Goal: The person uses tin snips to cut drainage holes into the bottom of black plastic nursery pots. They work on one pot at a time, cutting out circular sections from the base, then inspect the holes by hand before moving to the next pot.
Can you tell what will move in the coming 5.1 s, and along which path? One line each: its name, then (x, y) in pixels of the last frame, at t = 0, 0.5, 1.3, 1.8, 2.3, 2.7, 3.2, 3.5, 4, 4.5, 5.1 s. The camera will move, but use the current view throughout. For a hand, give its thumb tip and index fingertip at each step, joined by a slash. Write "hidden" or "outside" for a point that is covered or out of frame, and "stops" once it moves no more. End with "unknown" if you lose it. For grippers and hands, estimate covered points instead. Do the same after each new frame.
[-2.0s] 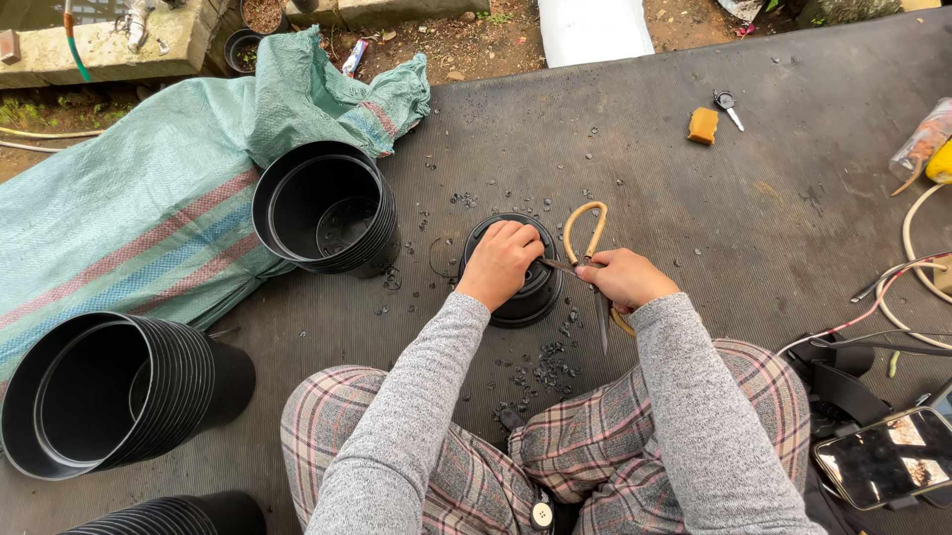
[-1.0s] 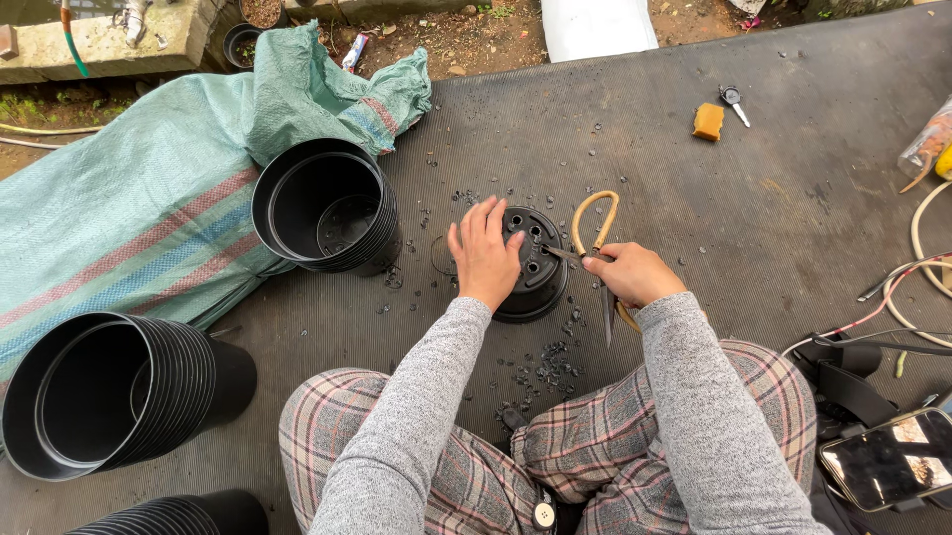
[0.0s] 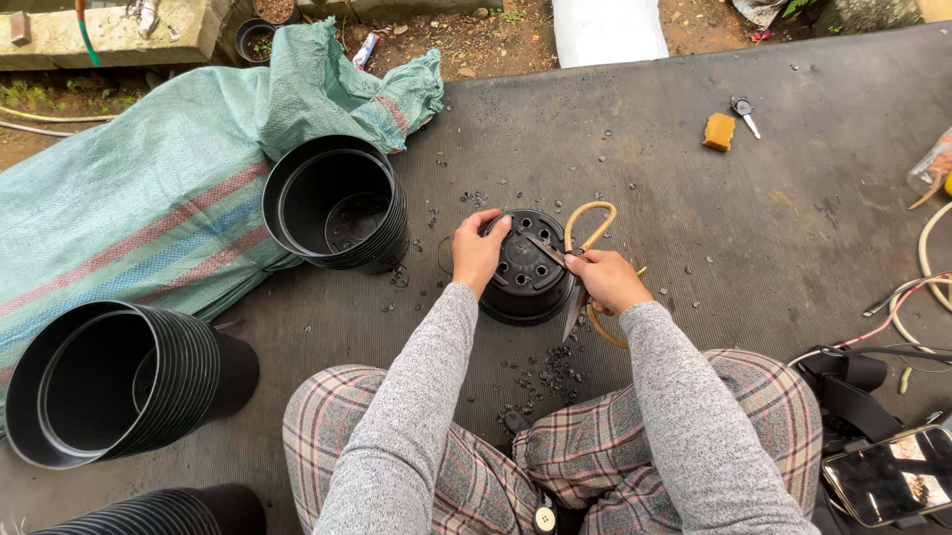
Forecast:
scissors with tan loop handles: (577, 269) (584, 255) (588, 257) (602, 246) (604, 249) (620, 244) (604, 236) (594, 240) (583, 245) (563, 249) (554, 252)
black plastic nursery pot: (524, 266) (526, 266) (527, 266) (528, 267) (529, 251) (515, 268) (262, 348) outside (162, 168) outside (117, 381)
left hand: (509, 215)/(499, 206) (515, 230)/(499, 211) (516, 228)/(501, 210) (503, 214)/(490, 198) (488, 216)/(452, 213) (490, 302)/(469, 295) (342, 429)/(347, 437) (132, 423)/(125, 435) (257, 247)/(267, 245) (76, 371)/(77, 361) (211, 408)/(219, 413)
right hand: (568, 258)/(574, 277) (577, 248)/(587, 259) (584, 252)/(595, 256) (591, 234)/(596, 258) (603, 229)/(595, 249) (624, 217)/(612, 228) (605, 208)/(596, 219) (589, 216)/(582, 228) (574, 220)/(574, 238) (553, 225)/(551, 244) (543, 229)/(544, 247)

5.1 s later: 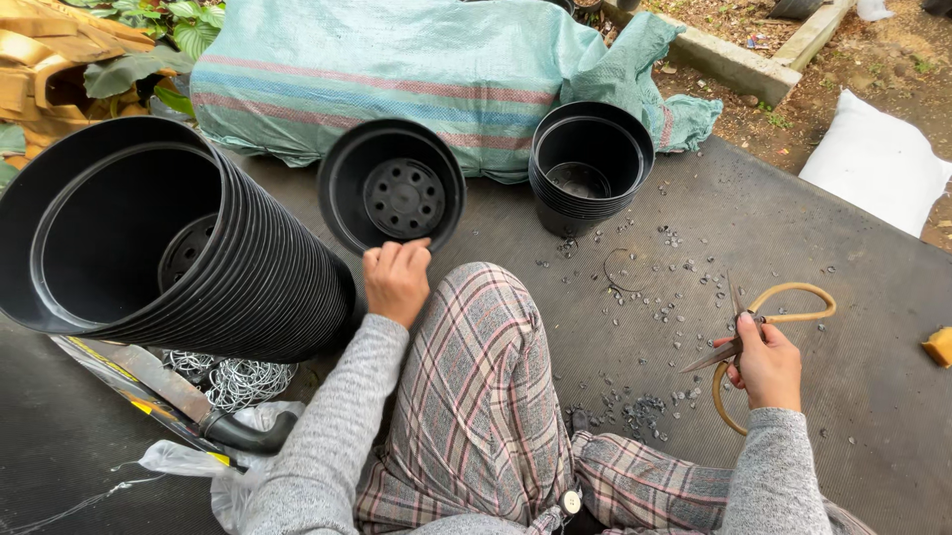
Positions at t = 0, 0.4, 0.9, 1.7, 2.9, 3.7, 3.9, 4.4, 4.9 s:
scissors with tan loop handles: (739, 340) (736, 343) (729, 343) (697, 323) (706, 318) (716, 321) (721, 323) (764, 329) (797, 341)
black plastic nursery pot: (393, 187) (383, 180) (361, 162) (621, 288) (633, 286) (634, 290) (631, 291) (393, 130) (394, 167)
left hand: (422, 249)/(424, 256) (408, 245)/(404, 256) (360, 223)/(339, 232) (605, 369)/(607, 364) (418, 268)/(422, 260) (571, 289)/(546, 250) (570, 278)/(575, 236) (389, 200)/(361, 180) (588, 226)/(578, 175)
right hand: (746, 315)/(731, 330) (741, 317)/(728, 333) (735, 319)/(722, 335) (665, 313)/(673, 310) (678, 316)/(690, 308) (686, 316)/(702, 307) (701, 315)/(703, 315) (801, 312)/(764, 325) (829, 326)/(794, 334)

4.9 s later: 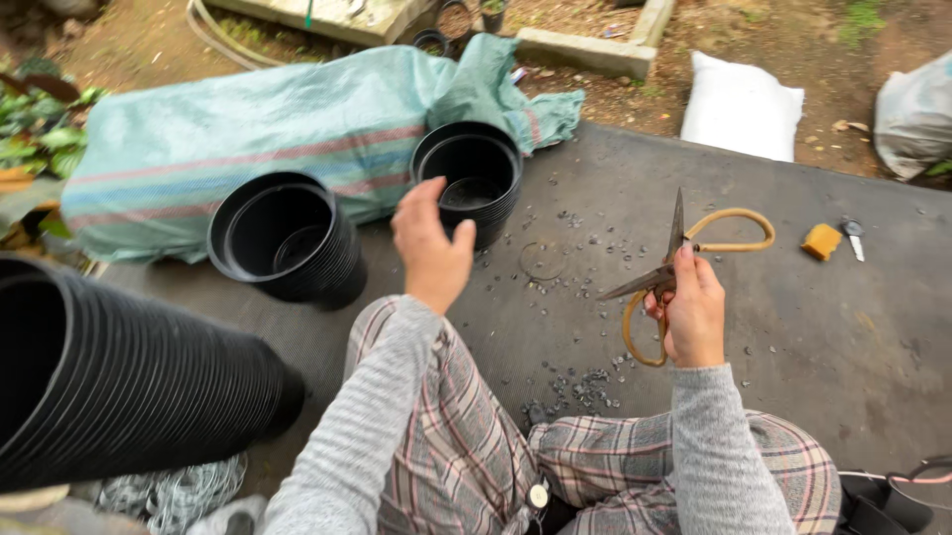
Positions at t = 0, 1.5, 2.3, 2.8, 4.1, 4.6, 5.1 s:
scissors with tan loop handles: (671, 272) (664, 287) (656, 304) (645, 304) (663, 311) (657, 310) (650, 311)
black plastic nursery pot: (467, 166) (446, 156) (590, 293) (579, 293) (586, 288) (588, 289) (589, 294)
left hand: (465, 229)/(437, 186) (480, 155)/(476, 166) (552, 231)/(548, 232) (580, 246)/(574, 240) (605, 265)/(590, 248) (605, 269)/(593, 249) (609, 278)/(597, 257)
right hand: (688, 251)/(668, 267) (674, 272)/(658, 289) (654, 302)/(657, 303) (641, 303)/(654, 303) (662, 317)/(673, 321) (659, 319)/(671, 325) (651, 323)/(664, 325)

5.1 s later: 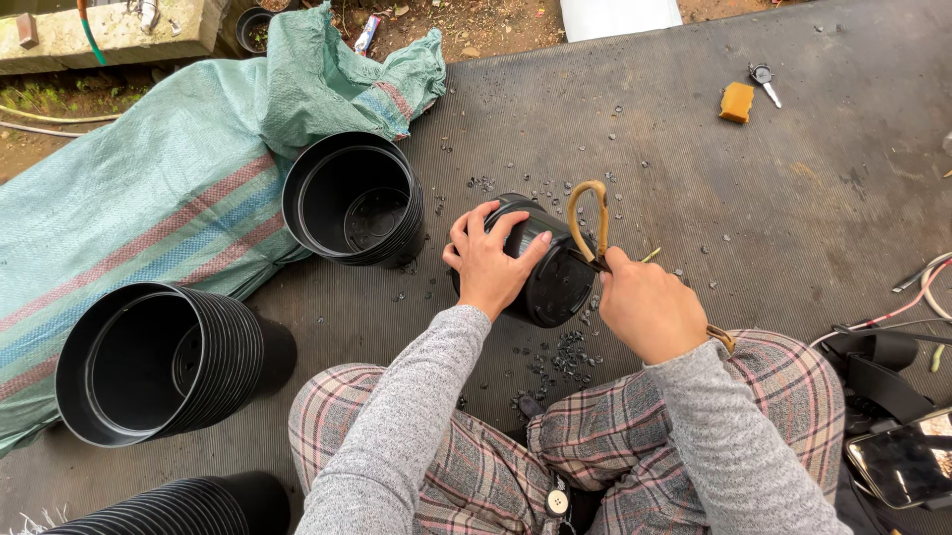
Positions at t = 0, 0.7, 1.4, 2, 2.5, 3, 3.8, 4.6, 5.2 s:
scissors with tan loop handles: (601, 265) (602, 239) (563, 277) (557, 268) (558, 288) (553, 297) (576, 277) (584, 275) (585, 285)
black plastic nursery pot: (533, 263) (531, 205) (537, 238) (512, 235) (503, 244) (496, 251) (505, 241) stops
left hand: (545, 242)/(525, 221) (533, 228)/(490, 186) (507, 221)/(515, 200) (485, 206)/(479, 190) (504, 216)/(503, 196) (489, 220)/(483, 200) (515, 213)/(504, 195) (491, 211)/(477, 199) (504, 214)/(489, 198)
right hand: (606, 278)/(620, 273) (596, 239)/(598, 232) (567, 284)/(572, 276) (561, 276)/(563, 262) (558, 292)/(565, 288) (555, 294)/(550, 306) (580, 282)/(588, 277) (584, 284)/(593, 280) (588, 293)/(602, 291)

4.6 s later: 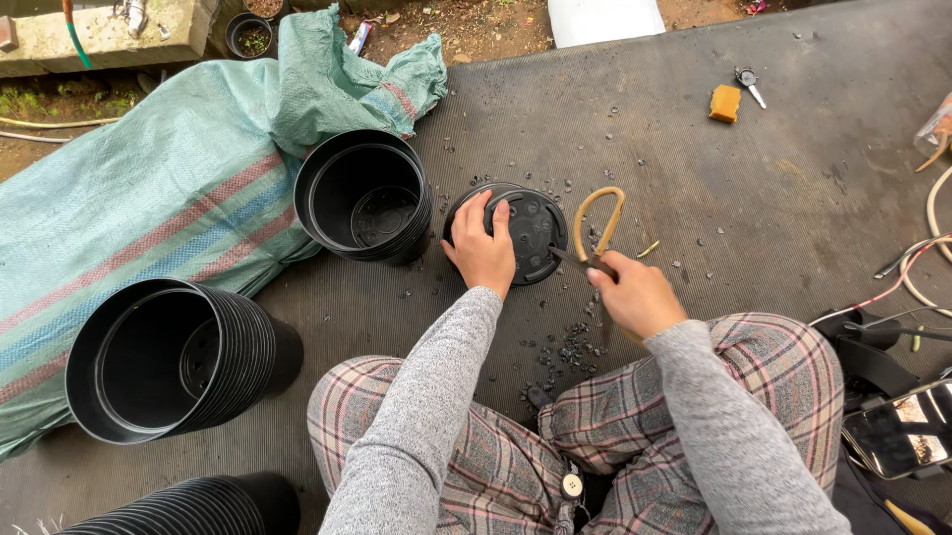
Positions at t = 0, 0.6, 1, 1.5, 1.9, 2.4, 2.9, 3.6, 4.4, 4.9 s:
scissors with tan loop handles: (593, 265) (598, 273) (596, 275) (600, 273) (599, 272) (603, 275) (602, 278) (604, 273) (586, 280) (594, 245)
black plastic nursery pot: (510, 236) (516, 236) (514, 237) (516, 236) (518, 237) (520, 237) (522, 240) (522, 240) (523, 240) (524, 219)
right hand: (594, 273)/(602, 270) (602, 280)/(614, 278) (600, 282)/(611, 280) (603, 282)/(618, 280) (602, 282)/(616, 280) (609, 286)/(620, 281) (610, 288)/(620, 280) (608, 284)/(620, 278) (594, 292)/(599, 288) (600, 249)/(606, 247)

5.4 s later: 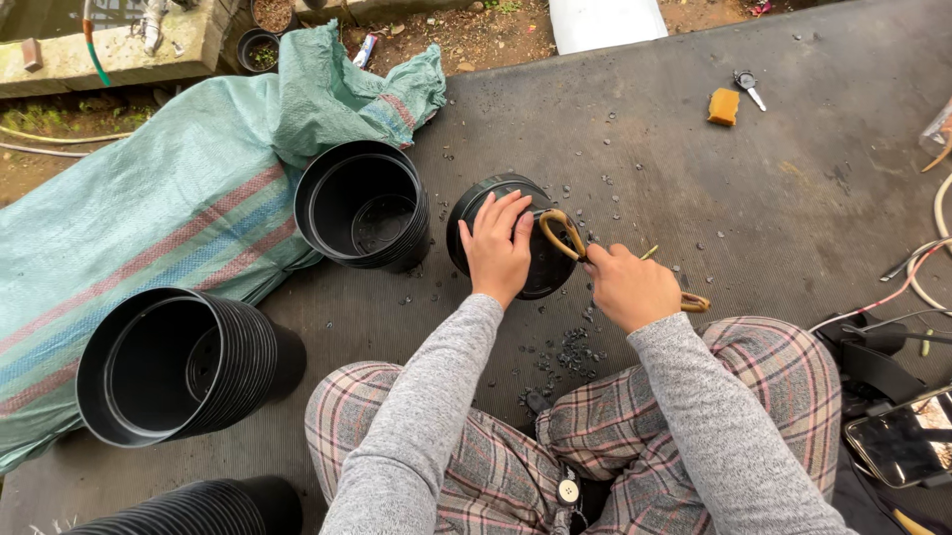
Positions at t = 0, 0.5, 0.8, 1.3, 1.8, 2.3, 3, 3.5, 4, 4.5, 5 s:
scissors with tan loop handles: (585, 259) (582, 263) (578, 269) (573, 272) (580, 260) (587, 254) (567, 270) (598, 263) (609, 262) (610, 265) (594, 267)
black plastic nursery pot: (515, 238) (508, 244) (504, 246) (503, 247) (515, 258) (517, 260) (511, 271) (514, 265) (519, 266) (525, 267) (517, 270)
left hand: (529, 215)/(528, 200) (519, 224)/(517, 209) (511, 227)/(507, 211) (508, 231)/(503, 212) (513, 228)/(510, 219) (518, 229)/(524, 215) (512, 243)/(512, 226) (503, 228)/(507, 215) unknown
right hand: (589, 268)/(599, 261) (584, 268)/(593, 271) (575, 271)/(580, 271) (576, 269)/(570, 280) (578, 258)/(572, 265) (589, 259)/(600, 259) (566, 272)/(571, 271) (596, 271)/(604, 269) (611, 265)/(621, 267) (614, 272)/(625, 269) (587, 266)/(593, 273)

